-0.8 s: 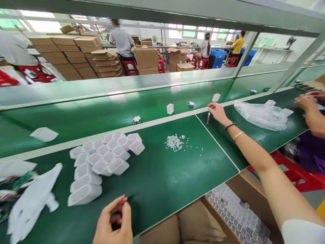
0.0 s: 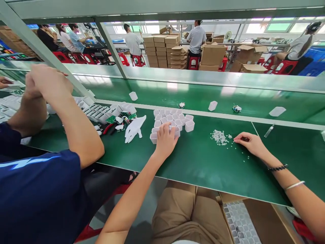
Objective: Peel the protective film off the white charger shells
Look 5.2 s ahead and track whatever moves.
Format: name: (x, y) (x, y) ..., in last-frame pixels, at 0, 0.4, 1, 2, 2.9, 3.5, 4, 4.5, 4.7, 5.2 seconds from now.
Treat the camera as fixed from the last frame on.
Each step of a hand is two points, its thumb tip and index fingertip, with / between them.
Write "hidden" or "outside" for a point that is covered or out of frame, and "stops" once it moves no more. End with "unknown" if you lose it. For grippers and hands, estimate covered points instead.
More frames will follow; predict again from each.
white charger shell: (174, 132) (180, 138) (179, 144) (185, 146) (184, 147) (185, 149) (186, 150) (187, 154) stops
left hand: (177, 135)/(178, 131) (174, 137)/(174, 140) (175, 141)/(182, 140) (183, 143)/(188, 138) (183, 146)/(187, 140) (185, 148)/(188, 141) (185, 150)/(189, 143) (194, 154)/(192, 153) stops
right hand: (233, 139)/(235, 142) (236, 136)/(236, 138) (195, 141)/(196, 141) (187, 139)/(187, 139) (186, 142)/(187, 144) (187, 144)/(190, 145) (188, 146)/(190, 145) (192, 150)/(192, 148) (194, 152)/(197, 151) (192, 154)/(197, 155)

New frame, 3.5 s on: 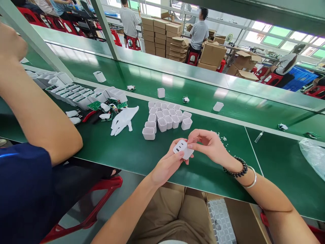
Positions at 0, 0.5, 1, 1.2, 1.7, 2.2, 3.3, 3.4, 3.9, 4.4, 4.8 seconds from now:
white charger shell: (183, 150) (185, 151) (184, 155) (186, 154) (183, 155) (185, 158) (186, 156) (185, 155) (185, 156) stops
left hand: (184, 150)/(187, 141) (185, 152)/(189, 143) (193, 155)/(189, 154) (194, 155)/(188, 150) (192, 157)/(188, 152) (193, 163)/(187, 154) (191, 162)/(187, 156) (190, 162)/(187, 155) (190, 162)/(187, 156) (189, 163)/(186, 156) (193, 167)/(188, 157)
right hand: (188, 146)/(190, 146) (189, 148)/(191, 147) (191, 152)/(190, 148) (193, 153)/(195, 152) (189, 155)/(193, 156) (191, 161)/(196, 158) (194, 157)/(194, 162) (193, 157)/(193, 161) (193, 157)/(193, 162) (193, 157)/(193, 163) (192, 159)/(194, 167)

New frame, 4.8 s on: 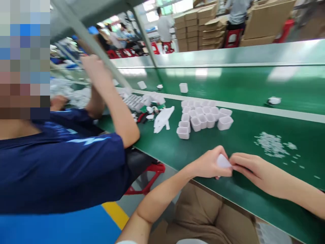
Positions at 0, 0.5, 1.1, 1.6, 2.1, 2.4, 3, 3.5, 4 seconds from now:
white charger shell: (223, 163) (224, 161) (223, 160) (221, 158) (219, 164) (217, 193) (209, 218) (209, 192) (207, 193)
left hand: (233, 176)/(226, 162) (237, 178)/(227, 161) (235, 174)/(226, 161) (231, 168)/(222, 158) (228, 172)/(222, 162) (233, 208)/(228, 190) (206, 221)/(211, 208) (207, 181)/(209, 190) (208, 182)/(206, 189)
right hand: (232, 166)/(234, 175) (236, 169)/(235, 172) (236, 165)/(236, 172) (234, 162)/(234, 170) (230, 169)/(232, 177) (225, 203)/(220, 178) (207, 228)/(215, 213) (208, 200)/(212, 192) (203, 197)/(206, 195)

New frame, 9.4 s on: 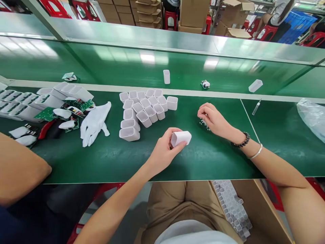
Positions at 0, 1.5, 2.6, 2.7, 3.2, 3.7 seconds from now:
white charger shell: (181, 139) (203, 126) (177, 123) (176, 123) (176, 126) (174, 129)
left hand: (187, 143)/(182, 134) (208, 132)/(205, 121) (183, 130)/(176, 120) (183, 131)/(176, 119) (184, 136)/(172, 124) (183, 135)/(171, 125)
right hand: (200, 115)/(199, 120) (215, 115)/(214, 119) (191, 123)/(187, 126) (190, 124)/(187, 126) (187, 128)/(189, 127) (184, 132)/(188, 138)

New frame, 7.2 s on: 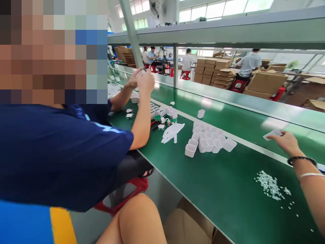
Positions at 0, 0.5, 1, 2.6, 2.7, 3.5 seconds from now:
white charger shell: (273, 135) (266, 139) (253, 131) stops
right hand: (262, 133)/(272, 135) (262, 139)/(270, 132) (234, 145)/(234, 132) (281, 179)/(280, 182) (281, 179)/(281, 182) (282, 179)/(278, 181)

